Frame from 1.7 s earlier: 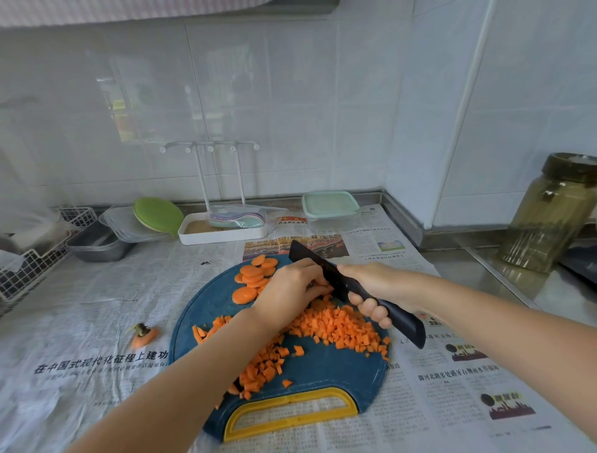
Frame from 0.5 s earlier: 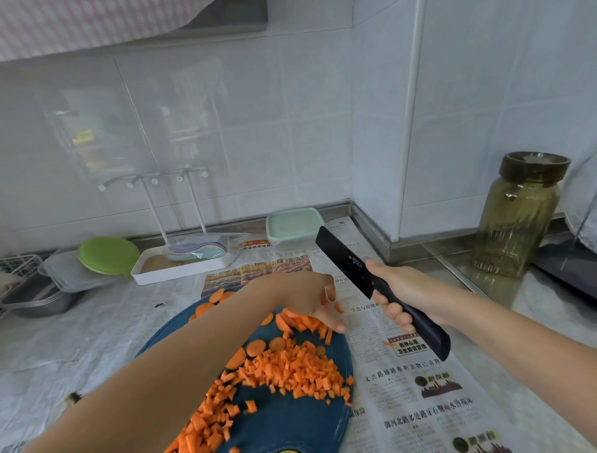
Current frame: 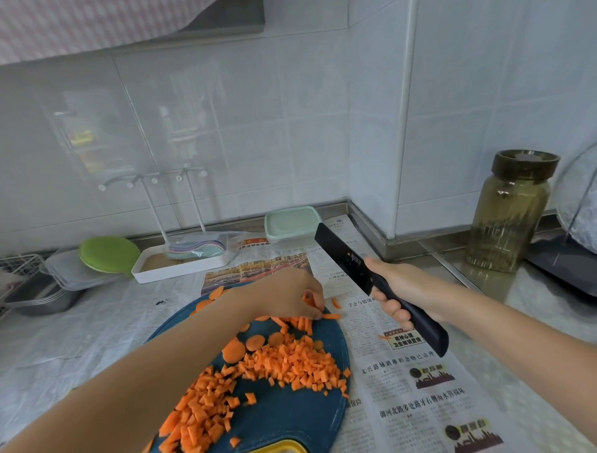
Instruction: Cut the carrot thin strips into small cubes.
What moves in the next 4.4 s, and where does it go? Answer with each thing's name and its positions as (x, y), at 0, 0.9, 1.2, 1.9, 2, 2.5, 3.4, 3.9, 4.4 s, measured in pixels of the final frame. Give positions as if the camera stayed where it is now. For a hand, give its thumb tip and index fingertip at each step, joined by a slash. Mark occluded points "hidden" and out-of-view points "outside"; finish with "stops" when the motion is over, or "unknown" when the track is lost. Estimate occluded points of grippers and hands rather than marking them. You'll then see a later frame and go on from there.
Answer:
black kitchen knife: (376, 281) (382, 281) (378, 281) (380, 281) (384, 279) (386, 281) (361, 337) (356, 345) (355, 327)
left hand: (323, 313)/(324, 308) (312, 290)/(314, 296) (301, 309)/(332, 296) (347, 316)/(344, 314) (350, 305)/(347, 304) (316, 301)/(328, 304) (297, 319)/(318, 305) (306, 327)/(317, 304) (308, 316)/(312, 305)
right hand: (360, 256)/(380, 297) (366, 257)/(386, 298) (363, 257)/(382, 297) (364, 256)/(382, 297) (369, 255)/(387, 295) (371, 255)/(389, 298) (348, 308)/(366, 360) (342, 314)/(358, 366) (342, 296)/(354, 344)

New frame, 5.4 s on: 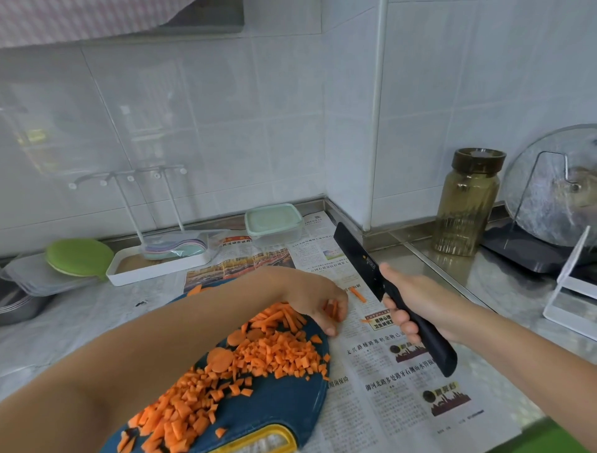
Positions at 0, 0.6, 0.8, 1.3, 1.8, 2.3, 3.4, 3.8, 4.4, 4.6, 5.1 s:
black kitchen knife: (388, 289) (384, 285) (384, 284) (383, 276) (345, 308) (339, 321) (313, 323) (305, 312) (306, 324) (305, 324) (299, 315)
bunch of thin carrot strips: (280, 318) (280, 318) (280, 318) (280, 318) (280, 318) (285, 314) (282, 317) (278, 318) (270, 313) (271, 316) (264, 323)
small clump of carrot sticks: (333, 309) (332, 309) (333, 304) (324, 275) (267, 288) hidden hidden hidden hidden hidden hidden
left hand: (337, 333)/(340, 320) (324, 311)/(333, 307) (324, 306)/(331, 303) (319, 283)/(328, 276) (275, 295)/(282, 287) (294, 322)/(298, 310) (287, 306)/(285, 306) (288, 310)/(285, 308) (280, 311)/(275, 304) (281, 309)/(278, 304) (268, 299)/(274, 301)
right hand: (376, 264)/(390, 306) (371, 261)/(385, 302) (372, 261)/(386, 302) (371, 255)/(386, 292) (331, 282)/(348, 326) (326, 294)/(340, 339) (297, 296)/(316, 336) (288, 287)/(307, 325) (290, 297)/(307, 339) (288, 296)/(305, 336) (282, 289)/(303, 327)

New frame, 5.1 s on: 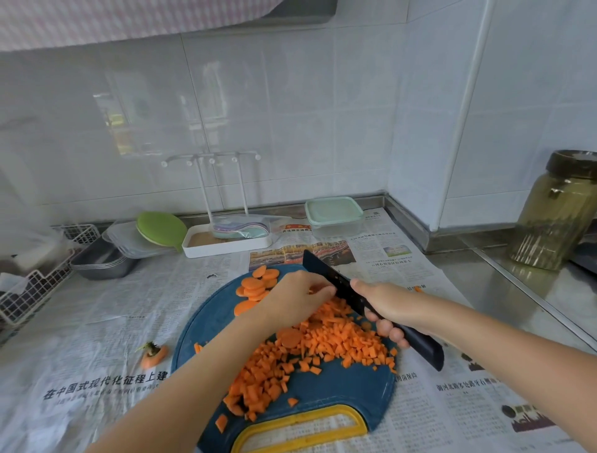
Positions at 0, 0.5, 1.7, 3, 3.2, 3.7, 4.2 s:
black kitchen knife: (366, 305) (376, 296) (368, 299) (371, 300) (368, 310) (363, 315) (353, 315)
bunch of thin carrot strips: (328, 309) (333, 303) (331, 302) (323, 302) (320, 304) (324, 310) (314, 311)
left hand: (335, 287)/(339, 289) (335, 297)/(338, 285) (328, 290)/(325, 296) (324, 290)/(325, 286) (322, 293)/(324, 289) (323, 293)/(324, 297) (289, 271)/(292, 281)
right hand: (349, 278)/(370, 318) (362, 271)/(379, 311) (354, 273)/(373, 315) (354, 274)/(376, 316) (351, 283)/(377, 327) (346, 288)/(371, 333) (336, 285)/(358, 333)

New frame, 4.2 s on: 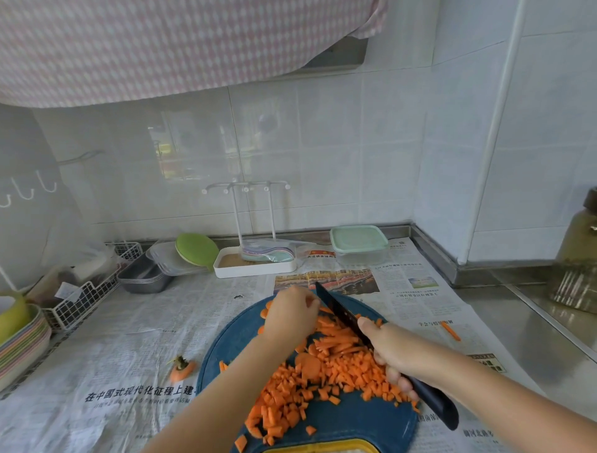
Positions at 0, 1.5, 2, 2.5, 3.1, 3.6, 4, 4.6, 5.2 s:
black kitchen knife: (375, 346) (387, 332) (385, 347) (370, 340) (386, 332) (383, 338) (370, 345) (374, 333) (376, 333)
bunch of thin carrot strips: (336, 338) (342, 337) (348, 343) (346, 347) (347, 337) (350, 339) (346, 345) (335, 337) (341, 334)
left hand: (313, 296)/(316, 306) (359, 342)/(346, 324) (343, 325)/(346, 327) (343, 328)/(347, 329) (340, 341)/(339, 334) (344, 328)/(344, 328) (341, 328)/(347, 324) (336, 339)/(323, 316) (343, 326)/(327, 341)
right hand: (358, 314)/(380, 365) (370, 303)/(390, 348) (366, 318)/(390, 364) (353, 314)/(376, 362) (369, 305)/(393, 350) (362, 311)/(392, 353) (352, 316)/(380, 360) (358, 306)/(380, 349) (359, 304)/(382, 349)

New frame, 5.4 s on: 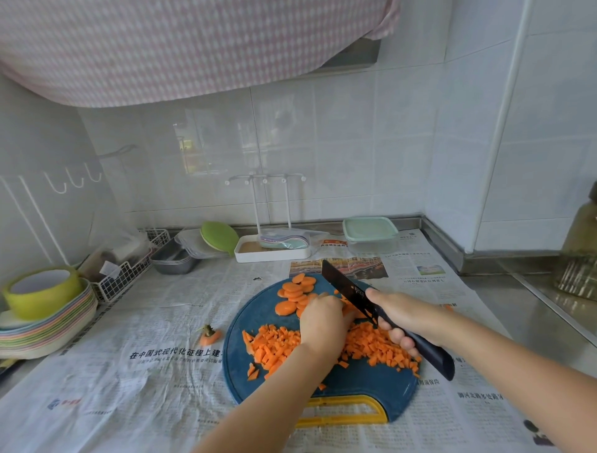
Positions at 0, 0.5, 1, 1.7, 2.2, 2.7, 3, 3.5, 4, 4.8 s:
black kitchen knife: (380, 312) (375, 317) (373, 316) (375, 315) (389, 306) (382, 314) (382, 315) (368, 320) (374, 292) (368, 318)
bunch of thin carrot strips: (350, 311) (347, 312) (338, 314) (342, 313) (342, 308) (343, 313) (342, 314) (343, 313) (345, 309) (343, 315)
left hand: (352, 302)/(343, 309) (352, 304)/(342, 315) (334, 291)/(330, 295) (337, 314)/(325, 305) (343, 315)/(333, 300) (343, 311)/(338, 305) (342, 311)/(338, 305) (342, 311)/(334, 317) (344, 308)/(336, 299) (336, 302)/(334, 306)
right hand: (364, 287)/(385, 326) (357, 291)/(378, 331) (359, 290)/(378, 334) (360, 289)/(377, 327) (375, 279)/(392, 320) (366, 290)/(390, 328) (361, 290)/(387, 326) (352, 295)/(376, 344) (358, 270)/(378, 306) (349, 293)/(373, 336)

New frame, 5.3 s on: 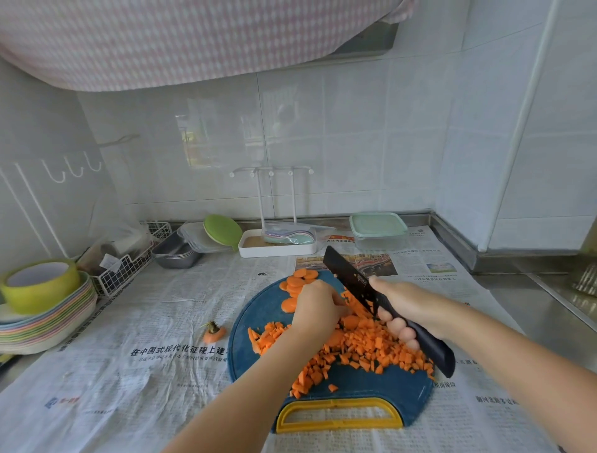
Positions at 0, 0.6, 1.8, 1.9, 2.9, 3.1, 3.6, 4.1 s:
black kitchen knife: (382, 302) (378, 317) (408, 289) (417, 281) (502, 252) (488, 250) (482, 256) (447, 274)
bunch of thin carrot strips: (353, 306) (351, 311) (389, 292) stops
single thin carrot strip: (467, 310) (467, 310) hidden hidden (475, 312) (469, 313) (452, 311) (353, 262)
left hand: (348, 305)/(342, 306) (338, 292)/(323, 283) (361, 317)/(373, 298) (350, 310)/(354, 301) (477, 313)/(463, 308) (465, 315)/(456, 306) (448, 315)/(444, 307) (352, 269)/(347, 269)
right hand: (367, 275)/(383, 316) (358, 288)/(380, 331) (395, 262)/(411, 298) (402, 255)/(421, 292) (490, 229)/(510, 266) (475, 227)/(494, 263) (468, 233)/(492, 270) (429, 252)/(460, 284)

